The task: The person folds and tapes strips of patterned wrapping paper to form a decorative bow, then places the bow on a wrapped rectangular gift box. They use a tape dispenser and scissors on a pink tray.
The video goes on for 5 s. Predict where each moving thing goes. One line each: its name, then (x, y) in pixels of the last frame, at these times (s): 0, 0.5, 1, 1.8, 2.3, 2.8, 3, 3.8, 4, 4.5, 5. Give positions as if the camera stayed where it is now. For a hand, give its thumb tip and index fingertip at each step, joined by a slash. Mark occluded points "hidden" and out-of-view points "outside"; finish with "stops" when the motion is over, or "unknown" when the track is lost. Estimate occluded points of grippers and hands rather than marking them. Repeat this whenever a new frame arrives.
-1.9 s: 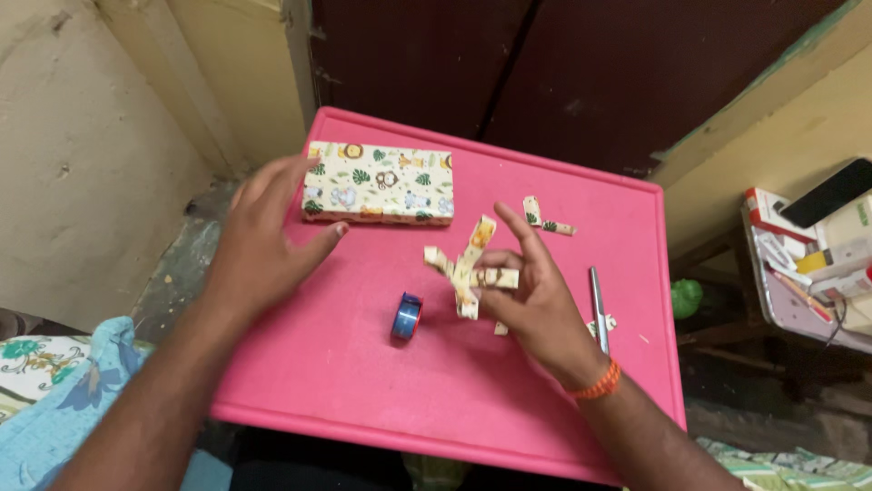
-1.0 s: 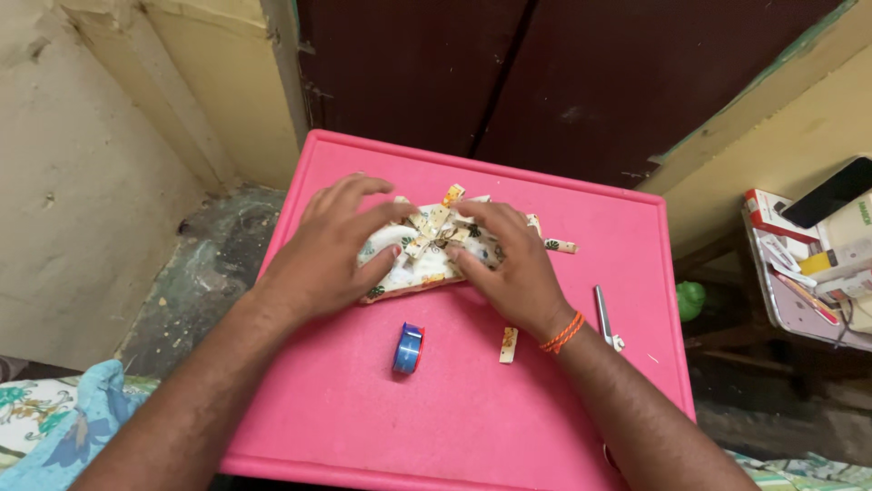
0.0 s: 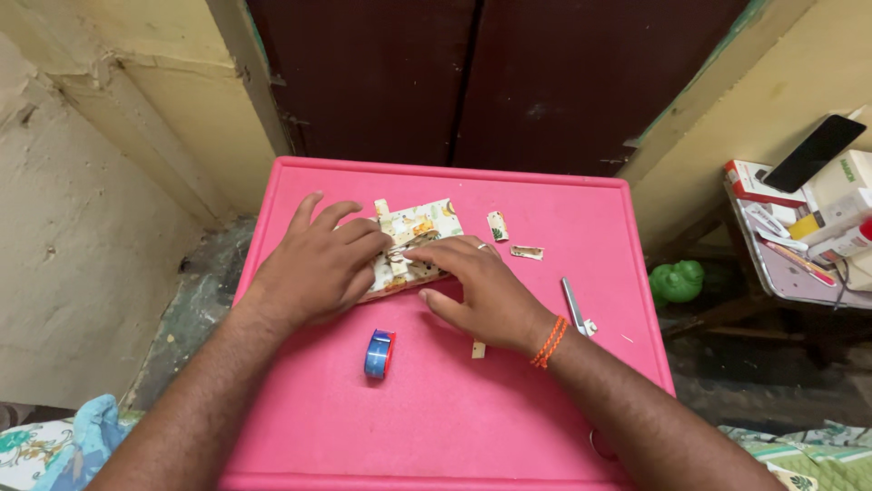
patterned paper bow: (399, 247) (400, 242) (405, 248) (406, 245) (406, 240) (451, 224) (454, 222) (448, 231) (446, 234) (446, 234) (465, 309)
left hand: (369, 265)/(384, 239) (381, 269)/(385, 245) (394, 271)/(394, 246) (380, 261)/(393, 236) (381, 274)/(394, 242) (421, 259)/(442, 231) (422, 255)/(448, 228) (429, 242)/(438, 230) (400, 234)/(405, 215) (390, 273)/(390, 240) (372, 276)/(367, 231)
right hand: (426, 299)/(407, 253) (458, 396)/(441, 351) (431, 409)/(423, 369) (429, 415)/(423, 370) (428, 415)/(422, 367) (428, 414)/(422, 366) (428, 413)/(423, 364) (432, 416)/(427, 369) (433, 418)/(429, 372) (471, 280)/(479, 249) (517, 335)/(511, 318)

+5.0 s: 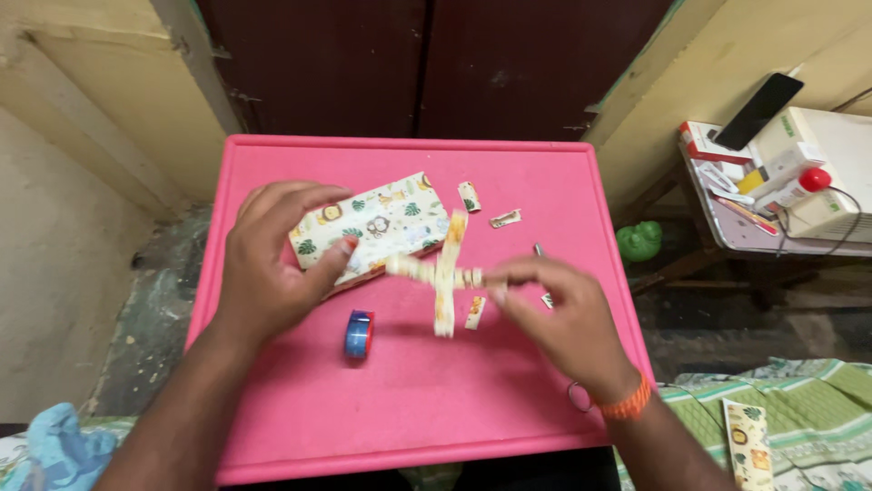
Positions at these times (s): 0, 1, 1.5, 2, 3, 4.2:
patterned paper bow: (444, 276) (421, 359) (421, 353) (418, 354) (427, 356) (413, 349)
orange-patterned paper strip: (474, 312) (454, 333) (460, 347) (445, 360) hidden hidden
left hand: (346, 246)/(338, 199) (416, 363)/(420, 352) (416, 361)/(420, 340) (411, 362)/(410, 352) (422, 369)/(421, 344) (405, 353)/(404, 341)
right hand: (498, 298)/(490, 282) (459, 341)/(456, 321) (460, 360)/(462, 345) (454, 362)/(459, 351) (447, 360)/(457, 345) (445, 370)/(448, 357)

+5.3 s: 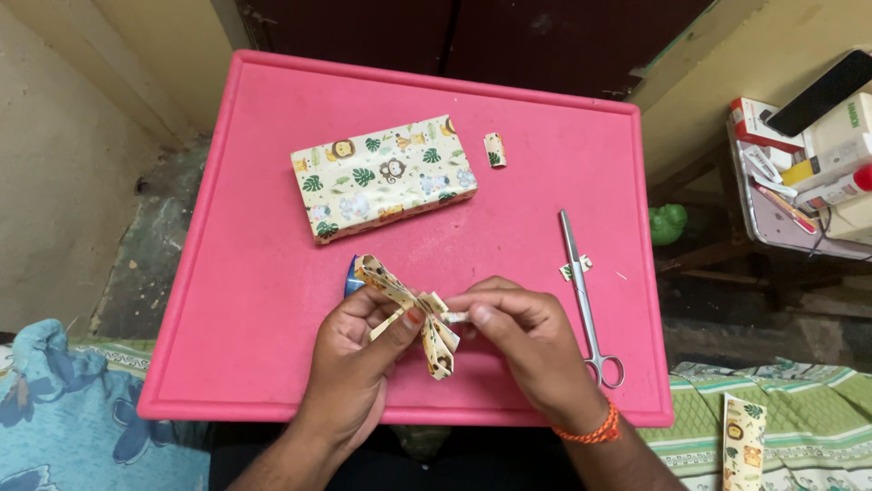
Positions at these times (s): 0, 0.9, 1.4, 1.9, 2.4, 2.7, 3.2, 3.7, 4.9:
patterned paper bow: (418, 312) (434, 319) (437, 321) (443, 329) (422, 299) (421, 292) (414, 288) (415, 288) (423, 291)
steel scissors: (585, 303) (585, 303) (585, 303) (585, 303) (585, 303) (585, 303) (521, 273) (558, 318) (560, 318)
leaf-patterned paper strip: (455, 316) (468, 320) (473, 322) (483, 335) (462, 304) (462, 300) (455, 292) (454, 288) (459, 272)
leaf-patterned paper strip: (575, 267) (575, 267) (575, 267) (575, 267) (575, 267) (561, 277) (514, 291) (525, 288) hidden
left hand: (413, 313)/(411, 299) (430, 321)/(426, 312) (434, 324)/(431, 314) (440, 330)/(436, 312) (415, 305)/(413, 275) (413, 299)/(410, 273) (406, 295)/(408, 275) (403, 294)/(398, 277) (417, 299)/(405, 285)
right hand: (474, 309)/(446, 304) (469, 324)/(457, 312) (474, 328)/(458, 313) (499, 306)/(490, 291) (553, 239)/(552, 232) (563, 281)/(563, 272) (523, 295)/(514, 278) (521, 298)/(524, 282) (454, 315)/(468, 288)

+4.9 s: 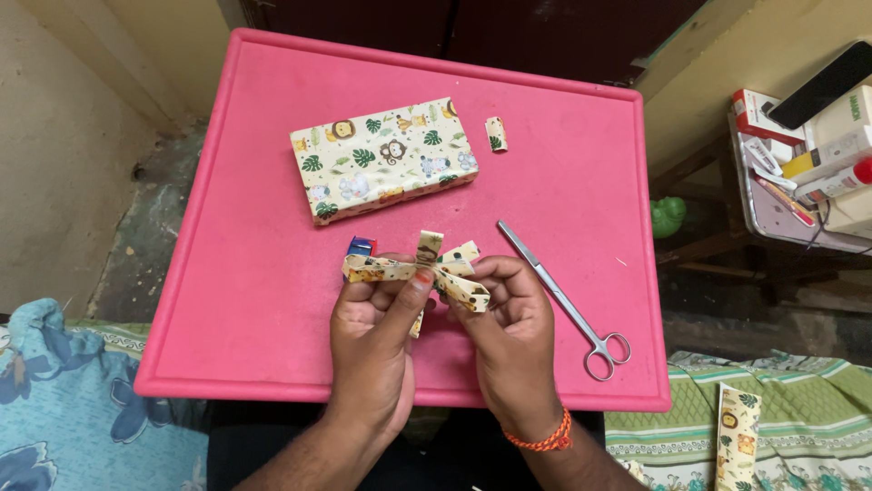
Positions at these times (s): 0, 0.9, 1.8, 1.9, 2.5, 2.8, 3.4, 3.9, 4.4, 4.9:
patterned paper bow: (426, 273) (404, 256) (409, 260) (411, 257) (421, 262) (418, 260) (416, 261) (421, 266) (418, 267) (424, 273)
leaf-patterned paper strip: (463, 252) (442, 241) (450, 245) (451, 241) (463, 243) (461, 245) (455, 247) (456, 249) (454, 245) (456, 254)
leaf-patterned paper strip: (496, 134) (496, 134) (494, 179) (478, 264) (466, 282) (460, 290) (449, 307) (427, 352) stops
left hand: (420, 281)/(408, 266) (400, 264)/(388, 250) (405, 268)/(390, 249) (406, 267)/(390, 248) (414, 271)/(399, 257) (413, 270)/(401, 256) (409, 269)/(401, 257) (413, 278)/(404, 267) (413, 278)/(403, 266) (419, 282)/(408, 272)
right hand: (457, 297)/(472, 270) (536, 244)/(538, 229) (499, 190)/(493, 183) (486, 274)/(475, 265) (451, 304)/(442, 286) (451, 305)/(448, 291) (465, 297)/(445, 281) (451, 301)/(451, 280) (438, 295)/(453, 275) (443, 295)/(461, 275)

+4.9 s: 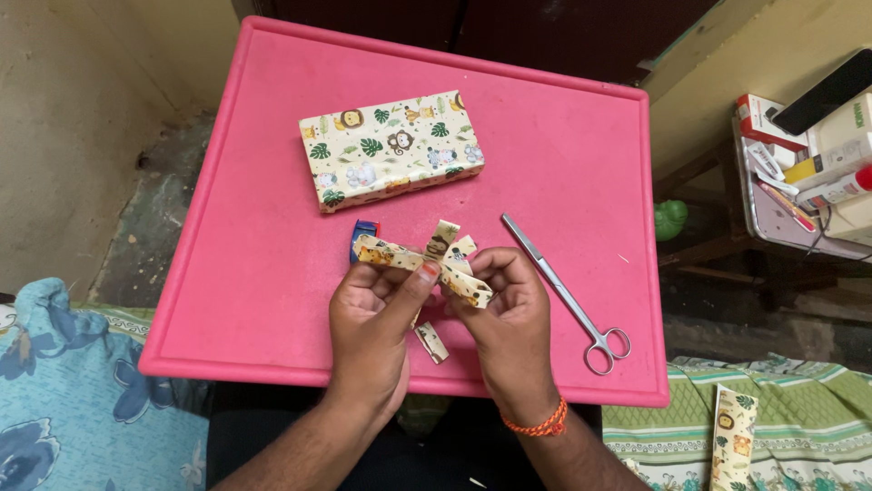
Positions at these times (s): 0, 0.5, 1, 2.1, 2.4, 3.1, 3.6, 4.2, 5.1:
patterned paper bow: (431, 265) (431, 264) (433, 269) (414, 257) (425, 278) (466, 351) (431, 282) (430, 281) (443, 301)
leaf-patterned paper strip: (432, 342) (432, 342) (432, 342) (427, 346) (491, 285) (453, 267) (424, 253) (419, 251) (441, 274)
leaf-patterned paper strip: hidden hidden (447, 302) (432, 293) (432, 324) (442, 378) (437, 324) (436, 322) (440, 345)
left hand: (425, 273)/(414, 263) (427, 273)/(417, 261) (426, 274)/(420, 258) (409, 261)/(395, 250) (418, 287)/(412, 268) (457, 350)/(464, 324) (422, 286)/(423, 273) (420, 285)/(421, 272) (435, 309)/(441, 285)
right hand: (448, 287)/(467, 267) (457, 299)/(473, 270) (496, 284)/(498, 249) (429, 359)/(432, 339) (487, 288)/(478, 272) (479, 322)/(467, 320) (488, 290)/(479, 278) (479, 289)/(474, 308) (480, 310)/(476, 299)

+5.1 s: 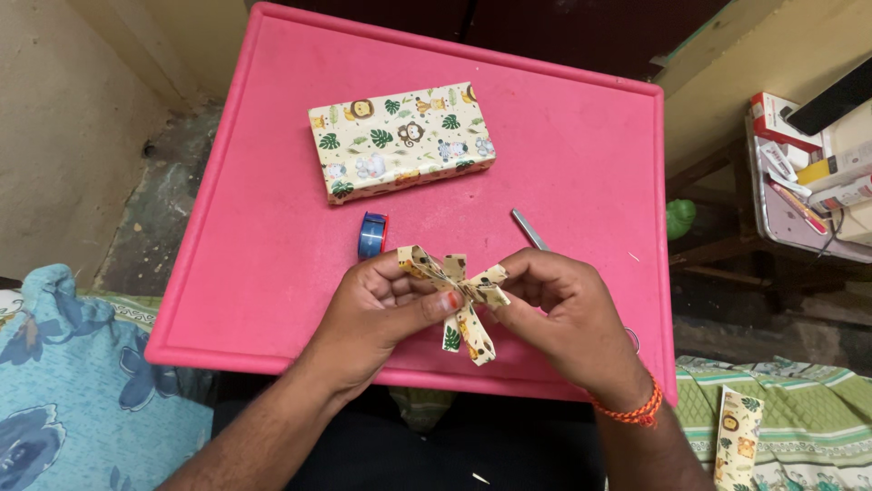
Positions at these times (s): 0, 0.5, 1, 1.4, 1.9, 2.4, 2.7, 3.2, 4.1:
patterned paper bow: (456, 292) (454, 291) (449, 287) (453, 307) (483, 375) (479, 362) (483, 352) (480, 356) (479, 281)
orange-patterned paper strip: (496, 276) (508, 278) (513, 294) (532, 288) (474, 335) (456, 321) (450, 310) (482, 281) (529, 237)
leaf-patterned paper strip: (452, 336) (446, 335) (443, 332) (436, 349) (445, 400) (442, 384) (446, 372) (447, 367) (447, 306)
left hand: (448, 299)/(455, 275) (446, 298)/(450, 274) (442, 292)/(445, 273) (446, 312)/(453, 290) (476, 382)/(458, 348) (475, 362)/(459, 309) (479, 359)/(473, 320) (473, 350)/(480, 322) (477, 282)/(477, 266)
right hand: (493, 302)/(490, 291) (526, 265)/(504, 260) (493, 301)/(492, 298) (520, 300)/(508, 290) (495, 331)/(483, 325) (467, 319)/(448, 316) (466, 301)/(446, 297) (451, 311)/(441, 304) (535, 225)/(518, 220)

